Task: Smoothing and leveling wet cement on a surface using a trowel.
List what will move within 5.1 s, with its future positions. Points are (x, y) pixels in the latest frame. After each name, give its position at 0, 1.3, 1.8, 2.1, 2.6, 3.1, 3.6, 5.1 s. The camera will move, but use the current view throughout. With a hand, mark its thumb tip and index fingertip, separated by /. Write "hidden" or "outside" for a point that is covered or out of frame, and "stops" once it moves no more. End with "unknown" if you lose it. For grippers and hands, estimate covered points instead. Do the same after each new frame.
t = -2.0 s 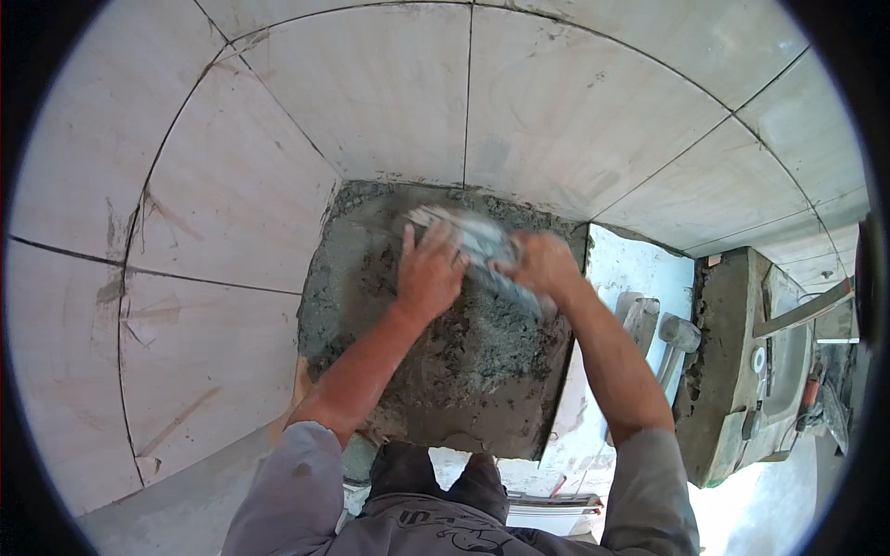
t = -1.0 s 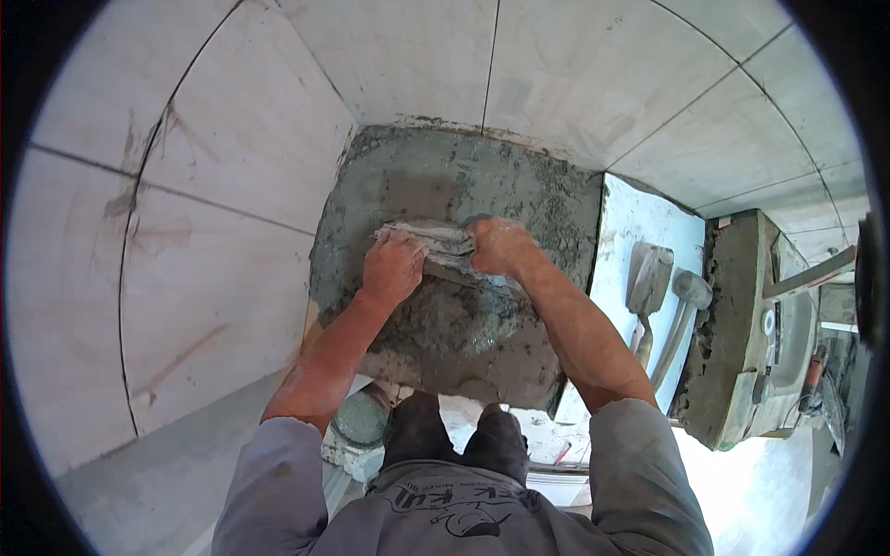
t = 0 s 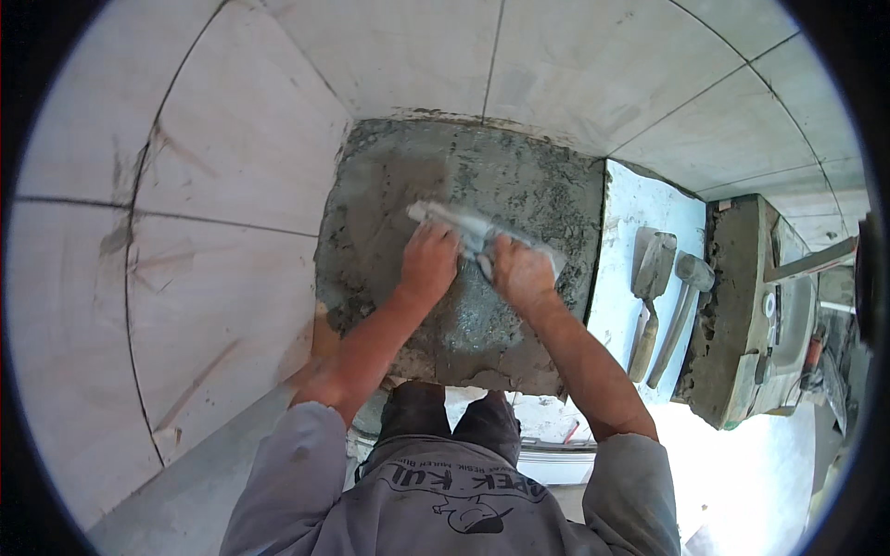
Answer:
flat rectangular finishing trowel: (484, 239) (510, 244) (410, 269) (427, 299) (426, 296) (449, 204) (349, 269) (504, 226)
left hand: (455, 248)/(453, 243) (449, 333)/(448, 309) (359, 371)/(347, 350) (389, 405)/(374, 388) (404, 416)/(392, 405) (366, 413)/(357, 399) (344, 390)/(337, 377) (399, 389)/(395, 371)
right hand: (498, 259)/(506, 251) (510, 254)/(528, 265) (424, 268)/(439, 246) (440, 305)/(452, 279) (445, 311)/(448, 290) (457, 219)/(472, 204) (338, 274)/(346, 273) (485, 231)/(484, 240)

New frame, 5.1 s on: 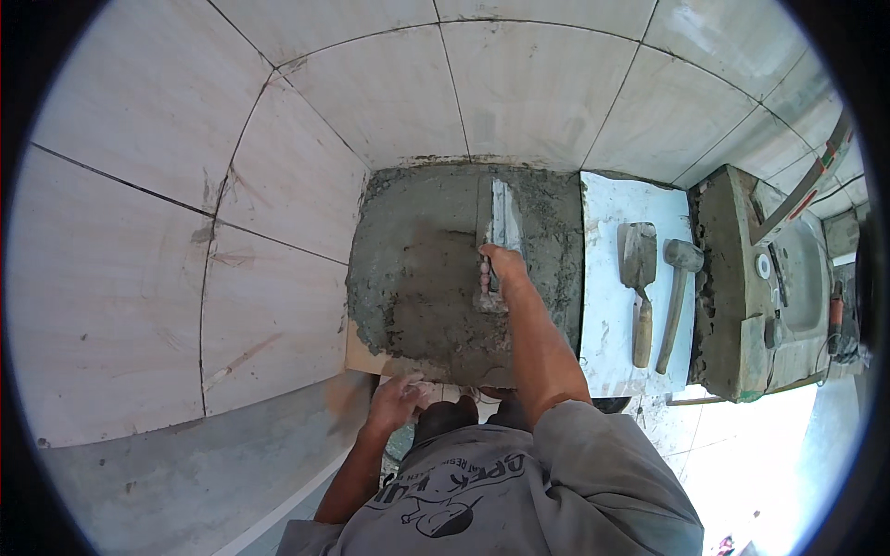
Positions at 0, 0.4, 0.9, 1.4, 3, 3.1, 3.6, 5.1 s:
flat rectangular finishing trowel: (499, 243) (536, 237) (527, 329) (544, 253) (444, 193) (430, 185) (435, 264) (489, 309)
left hand: (420, 390)/(416, 376) (443, 401)/(438, 388) (442, 384)/(441, 370) (413, 391)/(411, 382) (396, 392)/(387, 405) (399, 389)/(391, 403) (437, 427)/(434, 438) (419, 431)/(415, 422)
right hand: (483, 249)/(484, 258) (527, 239)/(540, 253) (530, 340)/(540, 349) (539, 261)/(547, 273) (461, 211)/(464, 194) (454, 190)/(454, 178) (465, 259)/(462, 250) (464, 324)/(489, 325)

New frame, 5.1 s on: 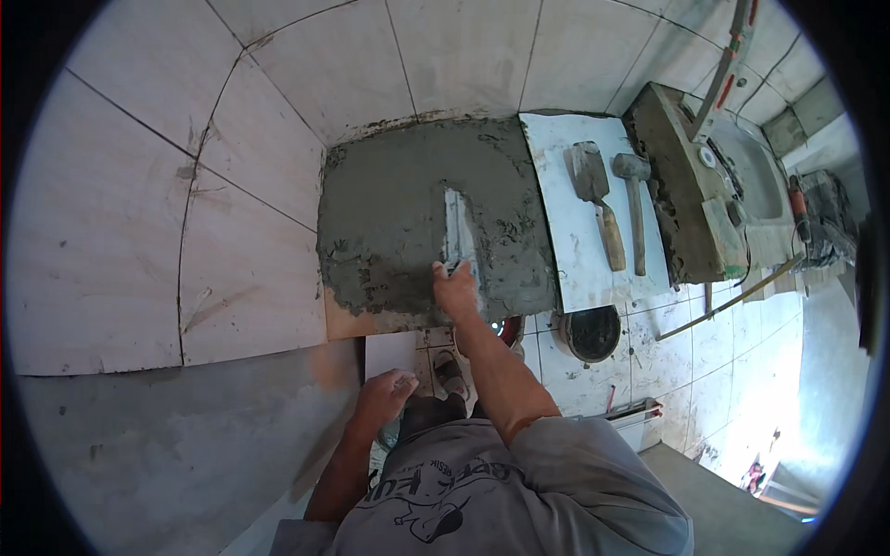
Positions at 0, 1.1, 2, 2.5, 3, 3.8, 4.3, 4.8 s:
flat rectangular finishing trowel: (458, 247) (510, 260) (517, 338) (536, 336) (511, 282) (519, 325) (462, 245) (461, 296)
left hand: (415, 384)/(409, 379) (435, 384)/(430, 380) (481, 413)/(475, 408) (483, 416)/(476, 409) (470, 414)/(463, 411) (463, 408)/(460, 406) (417, 398)/(416, 396) (413, 372)/(411, 371)
right hand: (436, 265)/(461, 265) (513, 266)/(527, 274) (516, 369)/(531, 368) (543, 372)/(558, 365) (509, 316)/(526, 314) (521, 357)/(538, 355) (458, 244)/(471, 253) (476, 316)/(494, 314)

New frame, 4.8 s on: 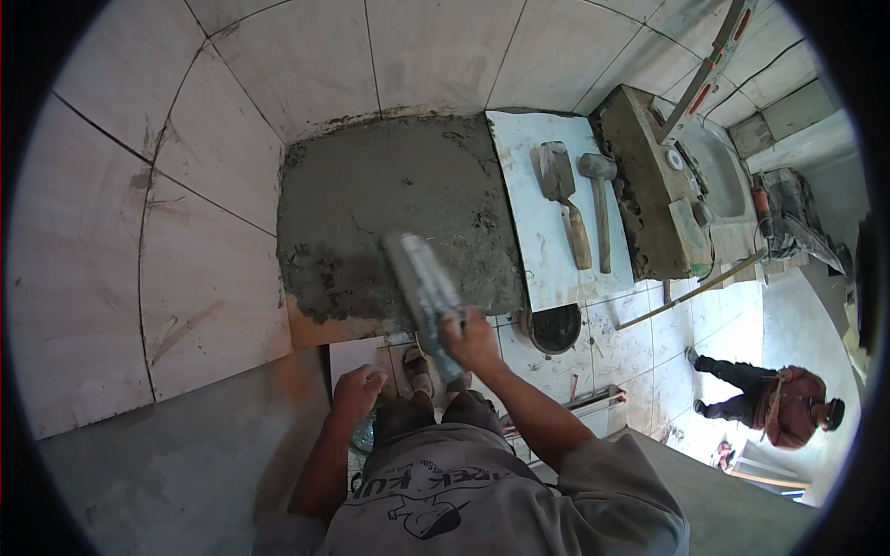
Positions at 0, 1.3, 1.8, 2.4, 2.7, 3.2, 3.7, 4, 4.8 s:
flat rectangular finishing trowel: (428, 299) (484, 248) (398, 305) (418, 247) (434, 171) (375, 280) (422, 168) (448, 170) (412, 214)
left hand: (383, 378)/(381, 376) (380, 375)/(376, 371) (361, 370)/(358, 367) (370, 360)/(365, 361) (396, 338)/(393, 344) (380, 348)/(373, 367) (371, 343)/(362, 359) stops
right hand: (445, 319)/(462, 316) (485, 255)/(499, 267) (420, 316)/(436, 300) (436, 259)/(440, 247) (438, 190)/(451, 180) (397, 293)/(401, 278) (424, 181)/(436, 174) (454, 183)/(468, 181) (424, 229)/(446, 229)

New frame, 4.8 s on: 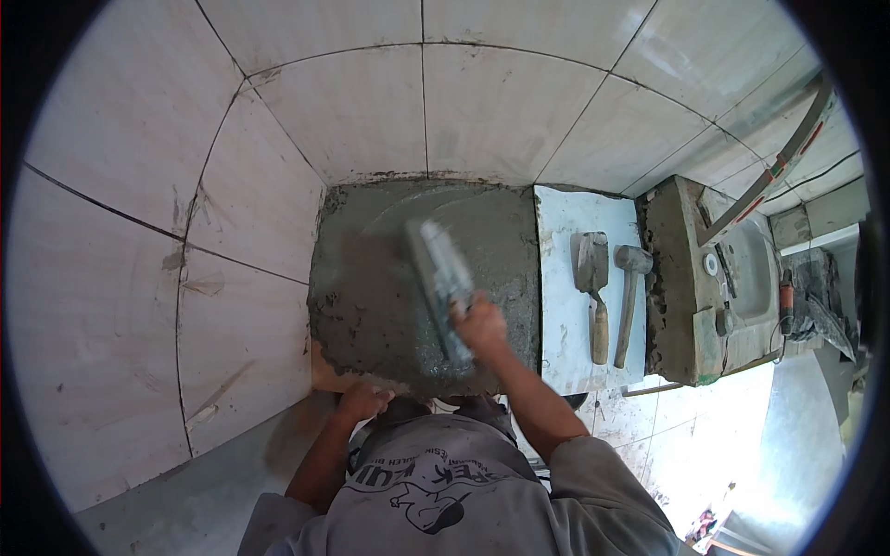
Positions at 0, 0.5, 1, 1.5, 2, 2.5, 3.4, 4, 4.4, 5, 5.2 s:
flat rectangular finishing trowel: (446, 285) (395, 294) (498, 262) (457, 250) (372, 246) (380, 308) (393, 335) (405, 411) (436, 428) (510, 399) (539, 419)
left hand: (390, 395)/(380, 409) (379, 405)/(368, 418) (385, 395)/(375, 408) (382, 397)/(375, 413) (359, 421)/(354, 436) (369, 425)/(366, 440) (410, 484)/(407, 491) (387, 476)/(385, 480) (382, 477)/(379, 480) (382, 474)/(379, 475) (391, 465)/(388, 466)
right hand: (455, 304)/(477, 304) (400, 306)/(421, 305) (500, 273)/(518, 281) (457, 251)/(470, 267) (375, 246)/(395, 252) (393, 310)/(405, 292) (384, 359)/(405, 356) (402, 431)/(421, 424) (446, 457)/(458, 441) (515, 426)/(528, 419) (541, 447)/(553, 440)

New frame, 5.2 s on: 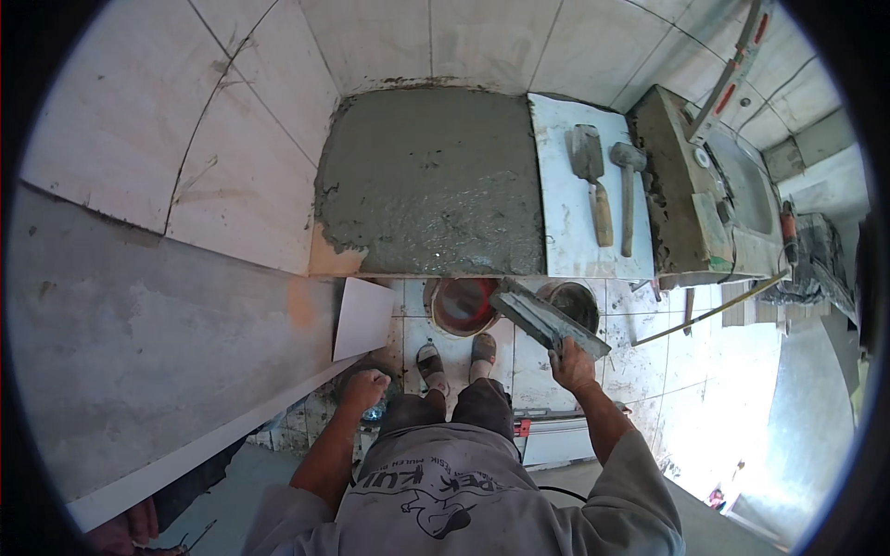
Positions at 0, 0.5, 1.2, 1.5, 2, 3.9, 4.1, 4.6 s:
flat rectangular finishing trowel: (548, 321) (546, 314) (489, 224) (474, 221) (484, 320) (613, 364) (609, 363) (535, 332)
left hand: (386, 380)/(384, 384) (387, 367)/(385, 371) (377, 374)/(376, 378) (372, 387)/(368, 391) (385, 370)/(383, 374) (516, 385)/(509, 388) (515, 384)/(509, 387) (452, 390)/(449, 397)
right hand: (552, 354)/(564, 347) (543, 345)/(557, 339) (483, 246)/(494, 251) (466, 242)/(476, 252) (494, 355)/(509, 338) (620, 366)/(614, 370) (617, 368)/(618, 374) (539, 345)/(548, 335)

